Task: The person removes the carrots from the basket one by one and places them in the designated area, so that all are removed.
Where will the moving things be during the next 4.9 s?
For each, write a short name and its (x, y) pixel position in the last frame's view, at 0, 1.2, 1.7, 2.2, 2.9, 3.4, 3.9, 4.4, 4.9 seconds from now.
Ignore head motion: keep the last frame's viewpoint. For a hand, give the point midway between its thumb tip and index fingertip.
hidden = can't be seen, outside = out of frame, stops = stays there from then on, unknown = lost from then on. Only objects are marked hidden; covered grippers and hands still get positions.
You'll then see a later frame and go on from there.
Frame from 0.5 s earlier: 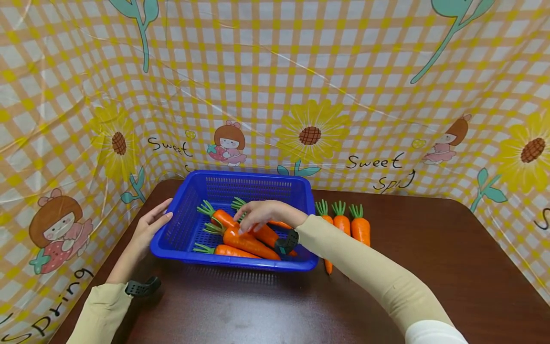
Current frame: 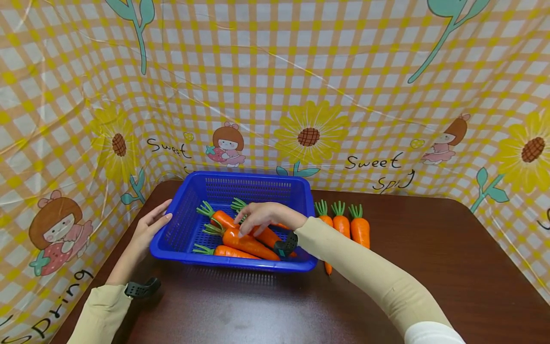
right hand: (252, 229) (251, 237) (253, 242) (253, 241) (252, 236) (252, 239) (253, 240) (254, 238) (256, 230)

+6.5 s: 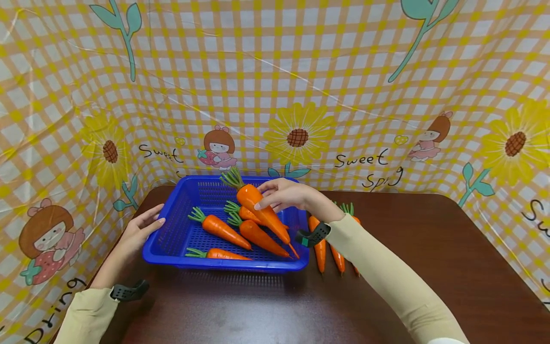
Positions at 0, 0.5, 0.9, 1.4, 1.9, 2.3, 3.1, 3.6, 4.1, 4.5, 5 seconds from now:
toy carrot with long orange root tip: (261, 209) (270, 203) (278, 201) (291, 200) (313, 200) (327, 206) (354, 213) (366, 221) (373, 232) (376, 234) (378, 240)
right hand: (271, 198) (280, 188) (290, 186) (303, 185) (326, 184) (341, 190) (368, 198) (380, 207) (386, 217) (390, 221) (391, 226)

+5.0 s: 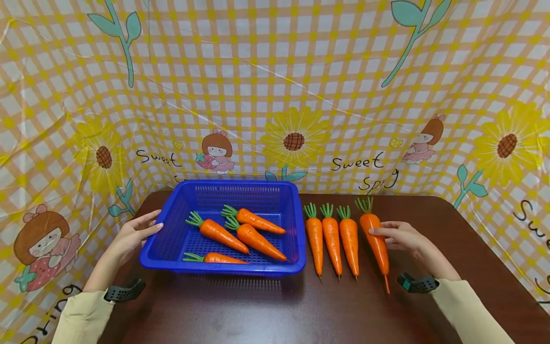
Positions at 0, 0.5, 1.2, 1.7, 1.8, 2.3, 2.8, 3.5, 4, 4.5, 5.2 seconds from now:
toy carrot with long orange root tip: (376, 241) (372, 244) (367, 245) (363, 245) stops
right hand: (388, 227) (387, 231) (385, 232) (383, 231) (383, 231) (385, 229) (389, 222) (373, 209) (356, 206) (336, 209) (303, 209)

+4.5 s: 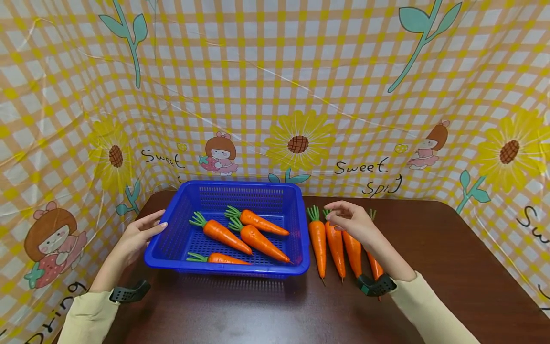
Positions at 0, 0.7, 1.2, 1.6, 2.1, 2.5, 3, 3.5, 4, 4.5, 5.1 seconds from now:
right hand: (339, 212) (306, 211) (283, 207) (267, 206) (249, 210) (236, 220) (238, 231) (242, 241) (241, 249) (242, 253) (245, 256)

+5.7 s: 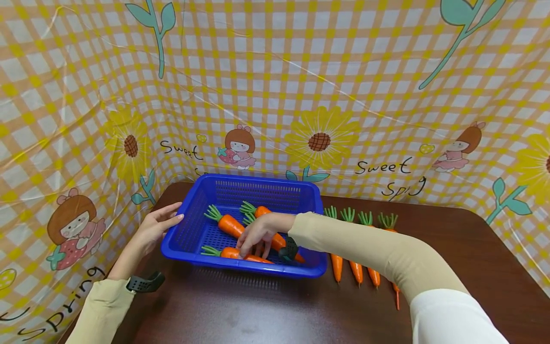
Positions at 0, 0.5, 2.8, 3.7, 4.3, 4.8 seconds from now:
toy carrot with bright green leaves: (242, 255) (240, 255) hidden (266, 224) (276, 211) (294, 204)

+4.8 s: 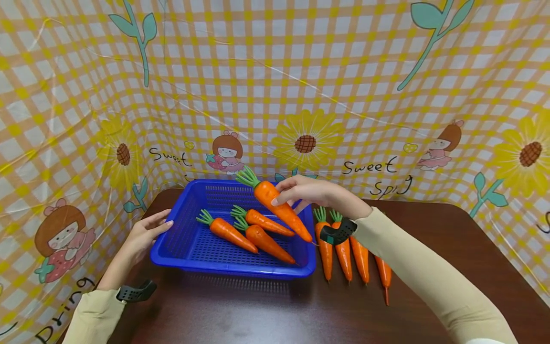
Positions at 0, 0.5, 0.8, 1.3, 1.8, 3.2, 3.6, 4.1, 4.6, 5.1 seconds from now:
toy carrot with bright green leaves: (279, 206) (299, 203) (310, 203) (333, 202) (358, 208) (404, 227) (406, 239) (408, 247) (408, 253) (407, 255)
right hand: (287, 198) (308, 195) (318, 196) (341, 192) (366, 197) (414, 215) (414, 227) (417, 235) (416, 243) (416, 246)

